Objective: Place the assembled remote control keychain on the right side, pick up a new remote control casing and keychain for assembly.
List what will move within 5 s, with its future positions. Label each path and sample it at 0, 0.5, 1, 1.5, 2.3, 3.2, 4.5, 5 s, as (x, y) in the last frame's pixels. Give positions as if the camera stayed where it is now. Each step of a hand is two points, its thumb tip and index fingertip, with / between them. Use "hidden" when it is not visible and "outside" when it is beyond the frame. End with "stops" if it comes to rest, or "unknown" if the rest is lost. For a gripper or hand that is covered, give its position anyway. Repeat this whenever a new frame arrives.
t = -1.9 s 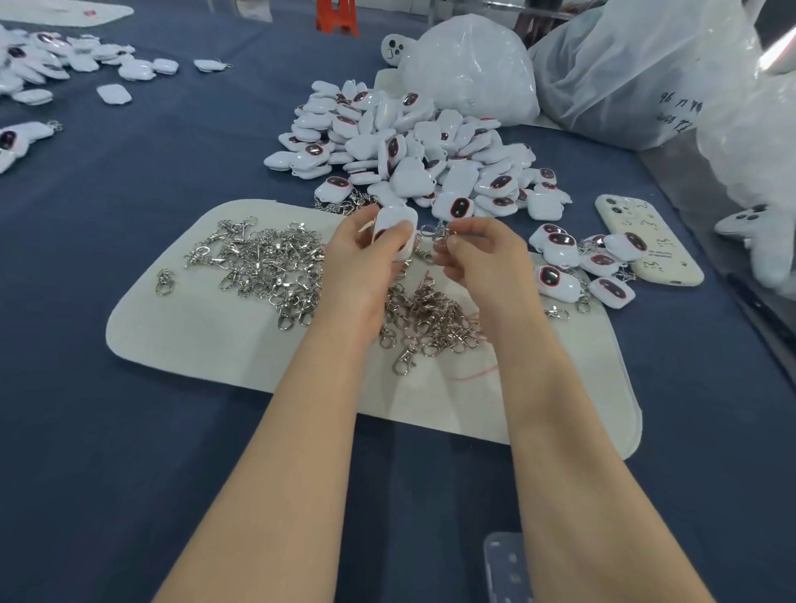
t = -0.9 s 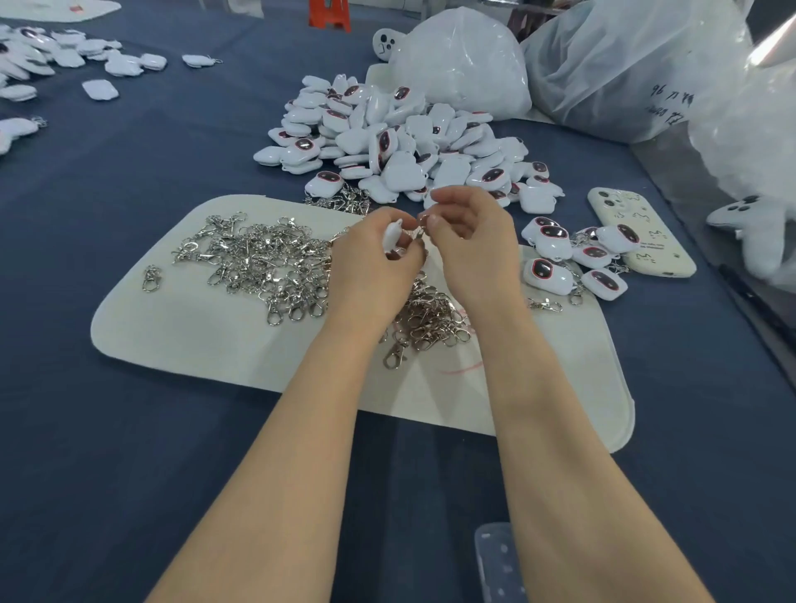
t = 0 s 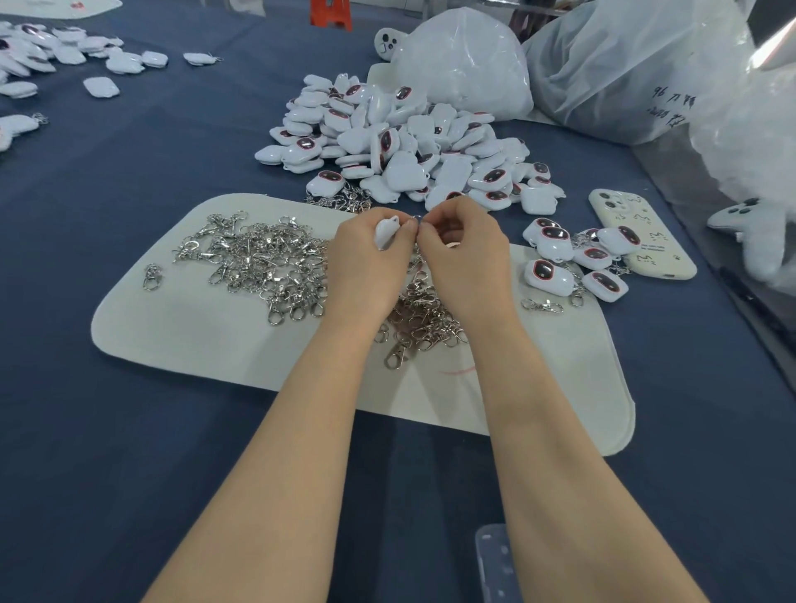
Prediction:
right hand: (420, 224)/(420, 225) (425, 224)/(424, 226) (419, 226)/(421, 223) (411, 229)/(416, 228) (419, 234)/(420, 229) (432, 237)/(426, 227) (421, 227)/(409, 219) (416, 227)/(420, 224)

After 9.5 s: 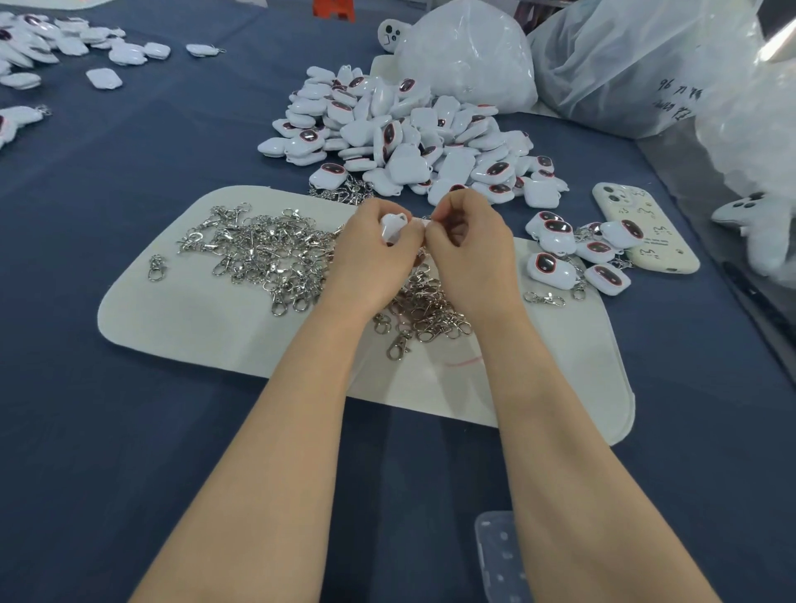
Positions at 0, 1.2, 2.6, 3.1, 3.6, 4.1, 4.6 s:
metal keychain clasp with ring: (424, 226) (419, 224) (416, 232) (411, 232) (414, 212) (412, 227) (423, 208)
left hand: (417, 219)/(411, 215) (396, 223)/(408, 220) (397, 228)/(408, 224) (393, 226)/(404, 223) (393, 212)/(409, 212) (390, 217)/(401, 219) (402, 206)/(410, 213)
right hand: (430, 225)/(432, 218) (425, 228)/(422, 226) (425, 226)/(417, 222) (430, 235)/(412, 225) (415, 216)/(412, 210) (415, 229)/(408, 233) (430, 205)/(422, 206)

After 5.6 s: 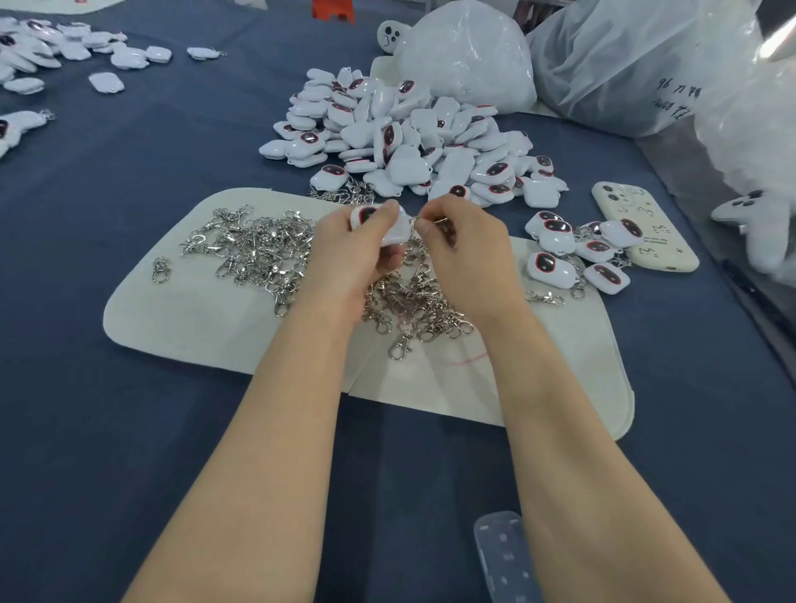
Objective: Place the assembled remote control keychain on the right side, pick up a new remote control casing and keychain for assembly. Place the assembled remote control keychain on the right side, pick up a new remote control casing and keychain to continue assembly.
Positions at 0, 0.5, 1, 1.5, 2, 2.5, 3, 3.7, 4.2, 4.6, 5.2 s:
white remote control casing: (381, 223) (392, 221) (392, 207) (395, 220) (397, 203) (584, 216) (582, 230) stops
metal keychain clasp with ring: (423, 224) (422, 216) (427, 223) (421, 215) (481, 229) (536, 242) (586, 254) stops
white remote control casing: (449, 190) (449, 190) (449, 190) (449, 190) (449, 190) (449, 190) (442, 200) (382, 205) (382, 210) (371, 219) (396, 233)
metal keychain clasp with ring: hidden hidden hidden hidden hidden hidden hidden hidden (420, 262) (436, 214) (434, 241)
left hand: (393, 205)/(396, 216) (394, 197)/(401, 212) (417, 199)/(407, 204) (394, 196)/(395, 213) (404, 194)/(385, 177) (438, 190)/(441, 182) (394, 179)/(398, 169) (378, 196)/(392, 210) (384, 202)/(387, 206) (395, 213)/(385, 198) (426, 220)/(429, 220)
right hand: (423, 218)/(415, 219) (413, 216)/(414, 213) (424, 225)/(417, 225) (421, 217)/(415, 211) (413, 210)/(412, 195) (545, 204)/(576, 176) (430, 212)/(457, 199) (424, 242)/(420, 228) (419, 258)/(424, 251) (449, 214)/(442, 212) (439, 218)/(431, 198)

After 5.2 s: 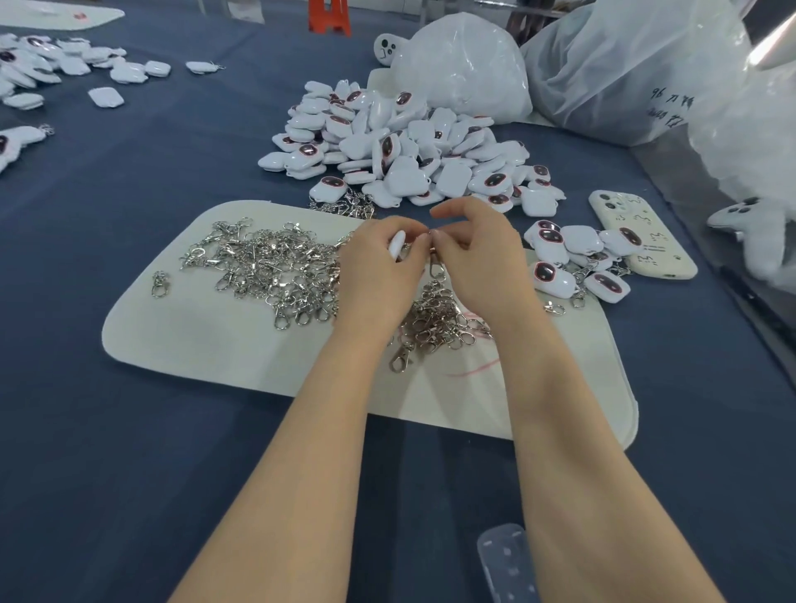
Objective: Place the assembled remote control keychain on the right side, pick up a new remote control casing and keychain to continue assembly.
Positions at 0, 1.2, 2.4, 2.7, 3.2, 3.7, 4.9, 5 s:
metal keychain clasp with ring: (434, 252) (421, 240) (423, 243) stops
left hand: (425, 231)/(429, 231) (409, 227)/(415, 224) (415, 231)/(419, 235) (413, 229)/(417, 238) (410, 230)/(411, 236) (409, 235)/(408, 238) (412, 239)/(409, 240) (412, 241)/(409, 239)
right hand: (439, 229)/(431, 210) (438, 231)/(427, 221) (430, 233)/(431, 230) (430, 233)/(431, 229) (430, 237)/(429, 232) (431, 240)/(430, 234) stops

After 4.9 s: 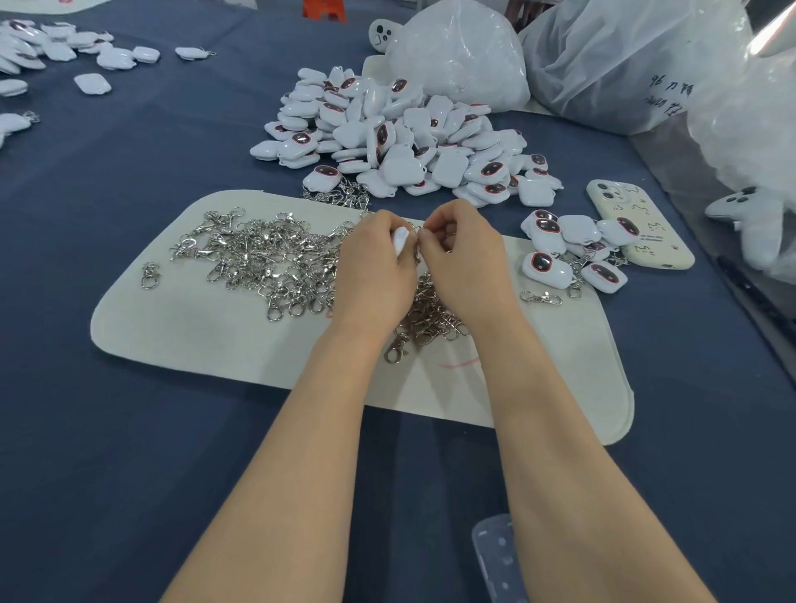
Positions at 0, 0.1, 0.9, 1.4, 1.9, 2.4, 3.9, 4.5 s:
white remote control casing: (400, 240) (401, 241) (388, 235) (385, 230) stops
left hand: (407, 229)/(404, 230) (407, 231)/(404, 229) (400, 222)/(406, 222) (409, 218)/(411, 216) (420, 223)/(431, 217) (410, 222)/(415, 218) stops
right hand: (425, 232)/(425, 225) (425, 235)/(422, 228) (417, 228)/(418, 225) (422, 225)/(417, 218) (433, 212)/(429, 214) (417, 214)/(410, 218) (420, 222)/(420, 219) (420, 223)/(422, 220)

